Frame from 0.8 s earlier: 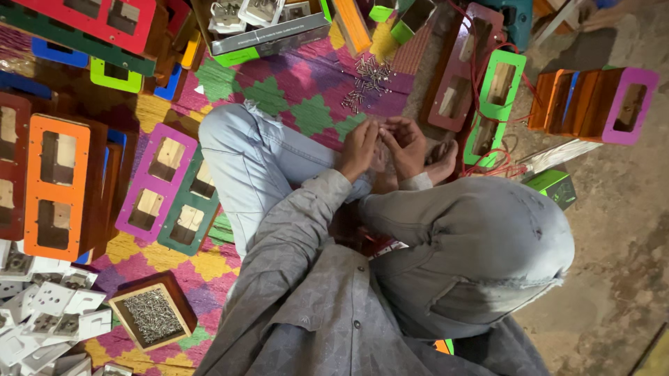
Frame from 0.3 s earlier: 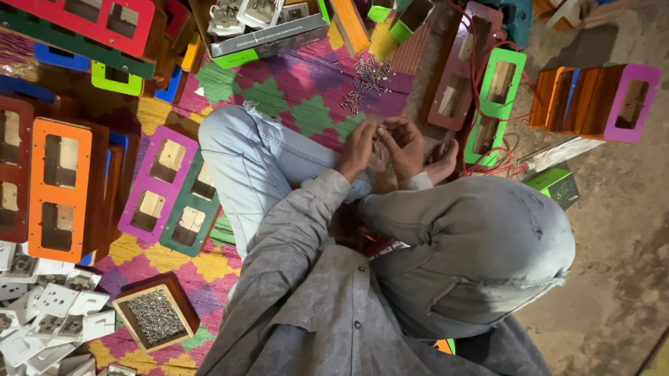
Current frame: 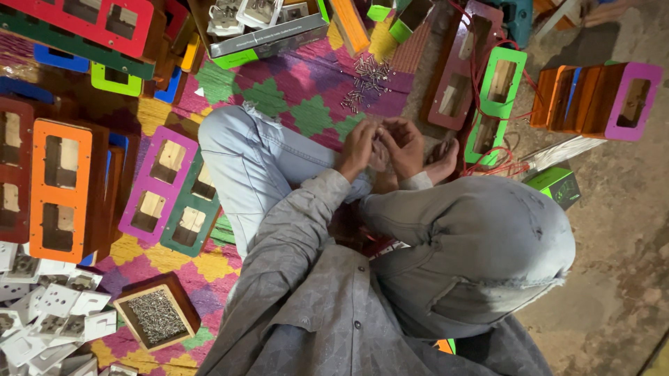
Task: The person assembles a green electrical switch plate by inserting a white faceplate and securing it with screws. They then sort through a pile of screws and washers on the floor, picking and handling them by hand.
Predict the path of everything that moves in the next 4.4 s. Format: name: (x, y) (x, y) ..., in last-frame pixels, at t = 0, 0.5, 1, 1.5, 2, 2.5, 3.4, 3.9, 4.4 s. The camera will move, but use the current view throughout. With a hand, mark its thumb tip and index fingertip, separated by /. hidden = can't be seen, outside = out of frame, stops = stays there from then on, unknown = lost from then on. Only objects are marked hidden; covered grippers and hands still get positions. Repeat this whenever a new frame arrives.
small metal screw: hidden hidden hidden hidden (374, 118) (385, 134) (377, 133) (375, 134) (380, 135)
left hand: (374, 118)/(380, 127) (374, 119)/(377, 135) (350, 111)/(350, 116) (337, 110)/(344, 120) (360, 119)/(354, 116) (375, 134)/(378, 124) (372, 127)/(368, 133) (372, 122)/(370, 140) (375, 126)/(375, 134)
right hand: (380, 132)/(385, 122) (378, 133)/(382, 125) (385, 89)/(390, 78) (362, 108)/(368, 101) (377, 110)/(374, 108) (394, 133)/(392, 136) (379, 136)/(379, 131) stops

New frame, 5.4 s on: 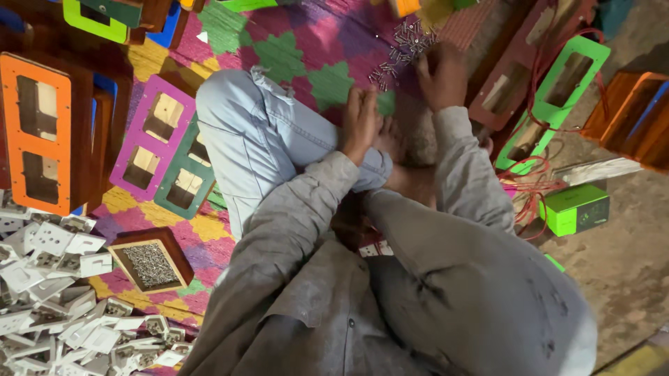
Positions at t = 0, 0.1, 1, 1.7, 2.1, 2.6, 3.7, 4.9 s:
small metal screw: hidden hidden hidden hidden (404, 103) (423, 119) (405, 114) (404, 118)
left hand: (372, 85)/(371, 99) (370, 87)/(369, 98) (383, 90)/(380, 101) (378, 93)/(374, 105) (398, 105)/(401, 94) (418, 124)/(414, 116) (401, 103)/(404, 121) (400, 112)/(399, 123)
right hand: (420, 59)/(432, 54) (417, 58)/(431, 49) (389, 77)/(394, 72) (387, 68)/(392, 65) (410, 107)/(411, 102) (432, 116)/(428, 117) (406, 121)/(420, 110) (405, 126)/(415, 117)

